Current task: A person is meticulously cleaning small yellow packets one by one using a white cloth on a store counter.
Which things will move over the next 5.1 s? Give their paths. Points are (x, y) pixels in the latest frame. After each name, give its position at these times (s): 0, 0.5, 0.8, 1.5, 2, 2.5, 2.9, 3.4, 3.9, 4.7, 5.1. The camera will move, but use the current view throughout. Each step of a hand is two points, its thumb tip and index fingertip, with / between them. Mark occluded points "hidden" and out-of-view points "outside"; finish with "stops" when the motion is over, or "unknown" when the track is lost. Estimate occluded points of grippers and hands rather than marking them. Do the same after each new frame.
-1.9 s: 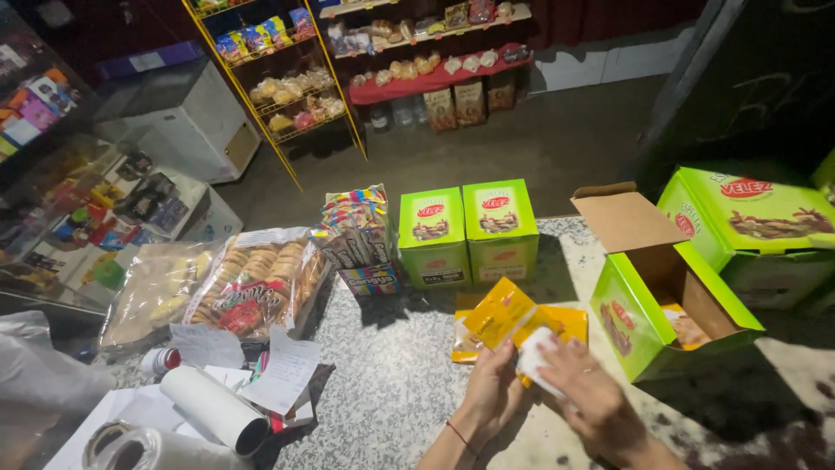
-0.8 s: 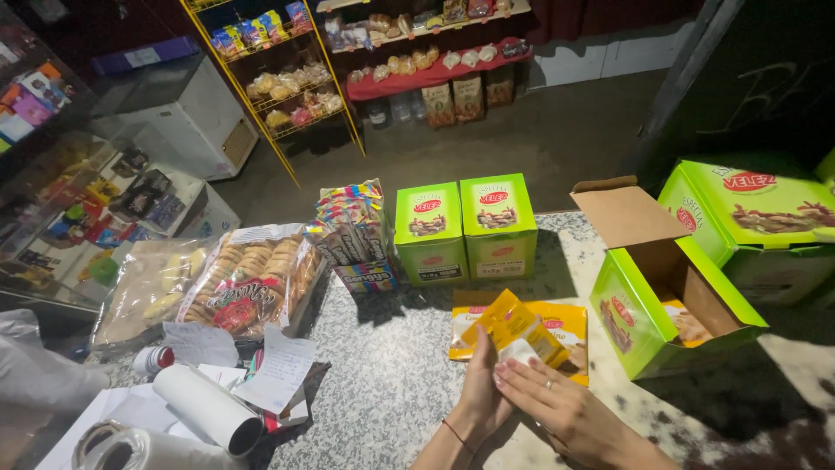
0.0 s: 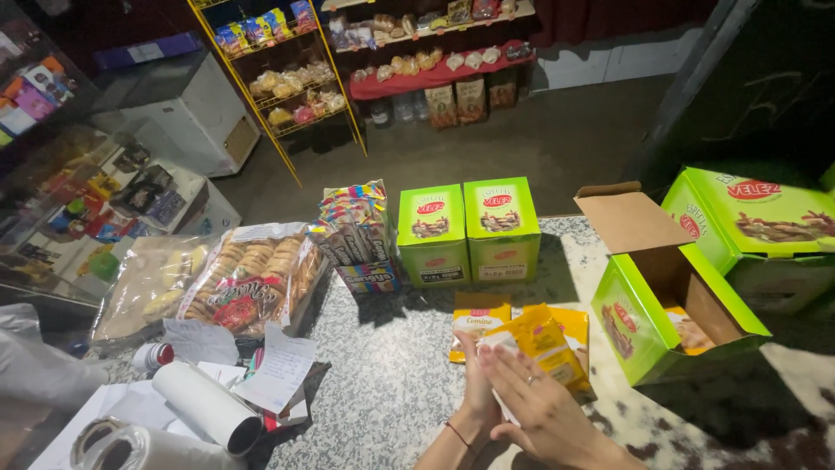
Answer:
yellow spice packet: (538, 350) (518, 352) (508, 338) (506, 339) (494, 330) (498, 331) (499, 331) (505, 334) (530, 340) (549, 351) (529, 354)
white cloth: (500, 355) (531, 331) (528, 337) (567, 345) (552, 336) (532, 364) (551, 329) (521, 338) (512, 344) (500, 340) (516, 342)
left hand: (458, 329)/(509, 351) (460, 331)/(524, 318) (462, 334)/(513, 315) (513, 344)/(523, 334) (489, 331)/(507, 321) (496, 332)/(517, 328) (493, 333)/(515, 328) (480, 327)/(532, 322) (478, 336)/(547, 345) (466, 340)/(515, 327) (475, 327)/(534, 325)
right hand: (483, 433)/(483, 361) (489, 400)/(525, 318) (544, 392)/(516, 335) (534, 351)/(540, 335) (558, 356)/(552, 338) (527, 388)/(520, 368) (567, 353)/(547, 334) (554, 367)/(517, 343) (524, 400)/(496, 359) (520, 393)/(490, 354) (530, 380)/(507, 343)

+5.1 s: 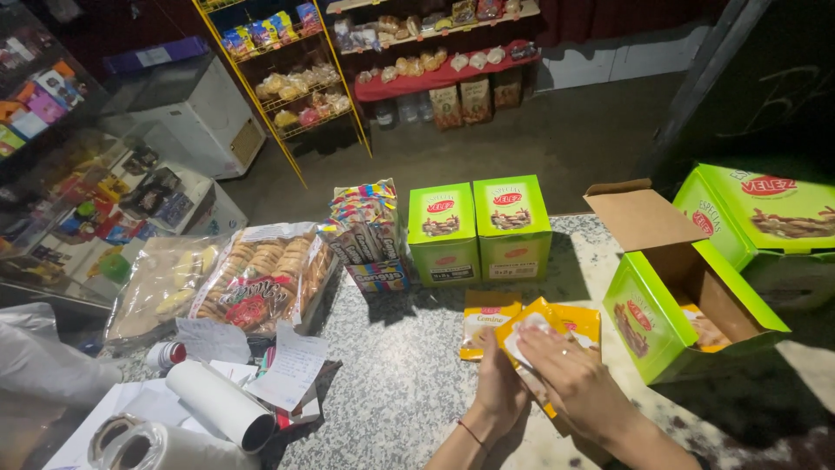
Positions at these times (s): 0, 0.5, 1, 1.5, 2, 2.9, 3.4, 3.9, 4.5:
yellow spice packet: (540, 350) (540, 355) (569, 309) (713, 287) (705, 326) stops
yellow spice packet: (578, 326) (578, 326) (578, 326) (578, 326) (578, 326) (574, 327) (536, 321) (501, 324) (506, 323)
white cloth: (526, 339) (565, 303) (630, 320) (748, 288) (726, 276) (563, 326) (586, 349) (576, 319) (518, 381)
left hand: (485, 324)/(543, 322) (515, 333)/(520, 334) (500, 327)/(519, 318) (503, 328)/(523, 320) (508, 328)/(526, 323) (502, 331)/(525, 336) (579, 377)/(584, 374) (495, 334)/(498, 328) (488, 325)/(519, 321)
right hand: (540, 377)/(517, 340) (590, 347)/(549, 297) (592, 320)/(584, 307) (719, 286)/(743, 277) (719, 290)/(722, 274) (563, 359)/(552, 338) (580, 324)/(568, 318) (578, 334)/(593, 292) (548, 389)/(507, 360)

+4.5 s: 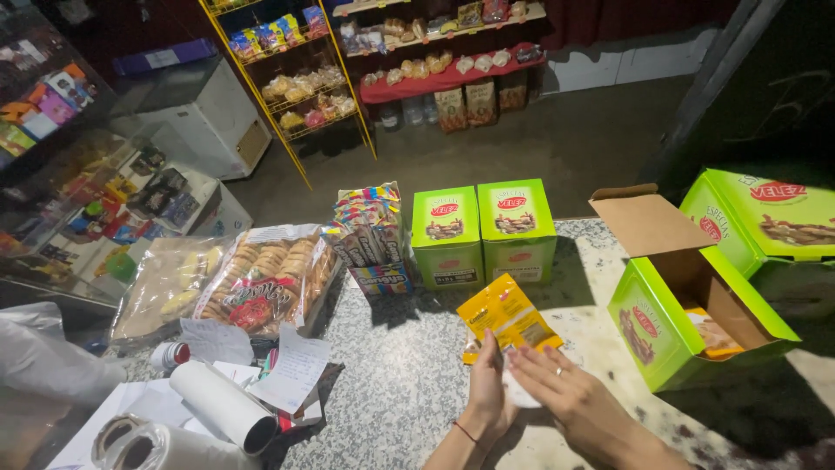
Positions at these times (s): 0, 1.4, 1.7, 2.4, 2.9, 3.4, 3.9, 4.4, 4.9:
yellow spice packet: (509, 326) (523, 341) (532, 339) (553, 352) (532, 350) (520, 337) (516, 342) (503, 331) (506, 333)
white cloth: (521, 385) (534, 365) (522, 375) (520, 349) (528, 340) (529, 351) (576, 369) (531, 372) (568, 345)
left hand: (491, 328)/(523, 324) (501, 330)/(537, 318) (482, 329)/(529, 331) (483, 335)/(542, 326) (484, 329)/(531, 320) (476, 336)/(522, 313) (521, 346)/(534, 337) (499, 331)/(531, 318) (491, 326)/(540, 319)
right hand: (551, 393)/(510, 363) (564, 380)/(527, 338) (514, 412)/(513, 346) (507, 411)/(514, 326) (508, 402)/(530, 314) (550, 394)/(529, 331) (543, 351)/(542, 342) (537, 389)/(528, 371) (554, 373)/(538, 350)

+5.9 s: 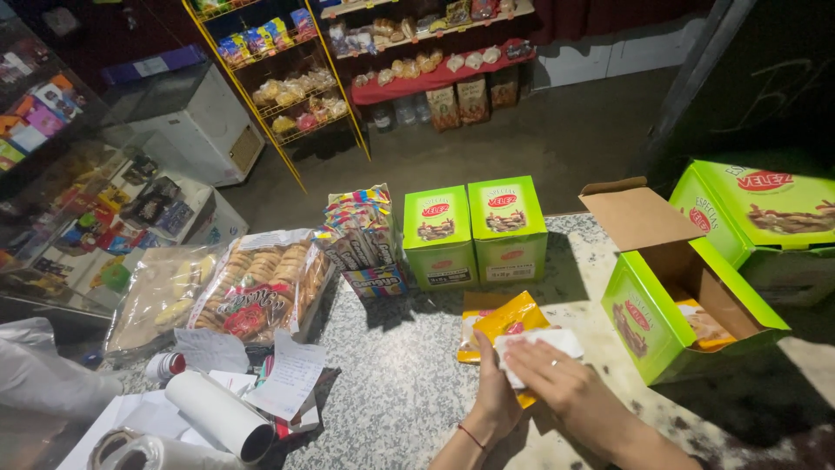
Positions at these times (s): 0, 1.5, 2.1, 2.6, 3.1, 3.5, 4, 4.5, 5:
yellow spice packet: (517, 342) (531, 371) (523, 358) (579, 285) (698, 291) (701, 309) (705, 323) stops
yellow spice packet: (475, 325) (475, 325) (475, 325) (475, 325) (475, 325) (475, 325) (475, 325) (506, 329) (522, 317)
white cloth: (538, 350) (560, 334) (557, 331) (646, 279) (740, 286) (746, 274) (552, 300) (527, 328) (552, 321)
left hand: (479, 331)/(548, 340) (497, 325)/(539, 326) (479, 331)/(502, 330) (485, 332)/(505, 320) (487, 330)/(505, 323) (493, 332)/(511, 324) (474, 331)/(452, 317) (459, 328)/(455, 313) (493, 325)/(477, 313)
right hand: (550, 385)/(504, 357) (570, 369)/(521, 332) (561, 333)/(540, 319) (615, 305)/(611, 289) (715, 280)/(728, 284) (712, 284)/(729, 273) (553, 344)/(546, 315) (517, 377)/(515, 337) (559, 336)/(547, 320)

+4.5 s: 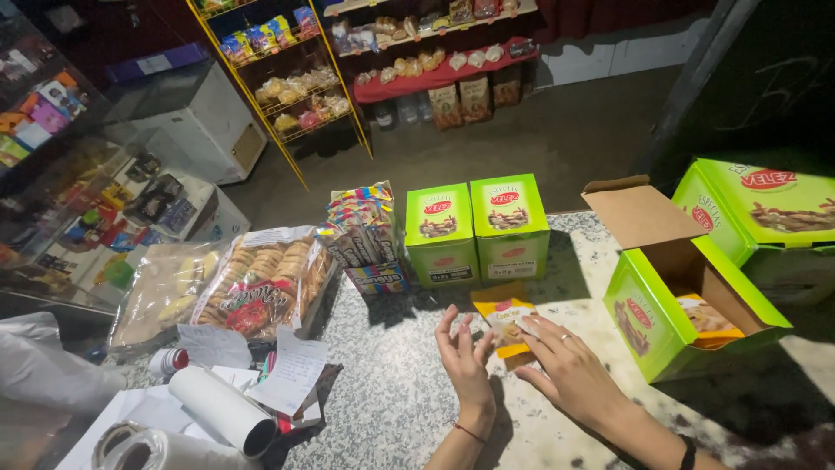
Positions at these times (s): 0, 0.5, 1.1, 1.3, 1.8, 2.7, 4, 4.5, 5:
yellow spice packet: (508, 326) (524, 314) (492, 331) (491, 332) (496, 331) (500, 330) (519, 348) (519, 350) (533, 370)
white cloth: (528, 326) (554, 319) (568, 327) (550, 340) (521, 369) (512, 363) (508, 351) (530, 340) (519, 347)
left hand: (461, 326)/(457, 311) (494, 323)/(479, 311) (494, 331)/(500, 311) (492, 327)/(508, 307) (490, 326)/(518, 311) (457, 321)/(524, 311) (466, 329)/(521, 313) (487, 327)/(518, 317) (490, 325)/(547, 321)
right hand: (518, 375)/(516, 335) (561, 335)/(548, 319) (557, 330)/(567, 294) (567, 363)/(545, 334) (543, 381)/(509, 368) (533, 388)/(499, 346) (492, 402)/(492, 333) (582, 373)/(520, 326) (547, 364)/(506, 330)

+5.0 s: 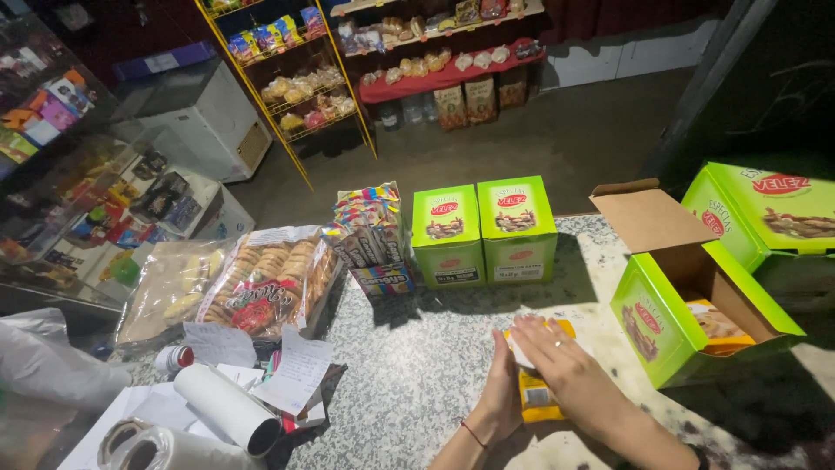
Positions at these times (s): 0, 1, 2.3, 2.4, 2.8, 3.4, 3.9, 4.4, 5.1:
yellow spice packet: (539, 372) (514, 347) (502, 339) (502, 335) (503, 337) (511, 337) (515, 343) (539, 354) (535, 367)
white cloth: (524, 349) (514, 360) (545, 340) (533, 366) (559, 348) (531, 371) (539, 350) (536, 346) (550, 341)
left hand: (495, 326)/(552, 323) (476, 326)/(491, 300) (494, 327)/(520, 308) (497, 327)/(523, 308) (497, 329)/(524, 312) (474, 319)/(530, 327) (465, 326)/(534, 321) (478, 329)/(555, 333) (486, 324)/(540, 319)
right hand: (552, 366)/(511, 332) (528, 389)/(509, 345) (583, 363)/(548, 333) (542, 385)/(530, 376) (556, 372)/(542, 367) (533, 400)/(508, 386) (573, 383)/(517, 349) (540, 374)/(498, 344) (555, 372)/(520, 337)

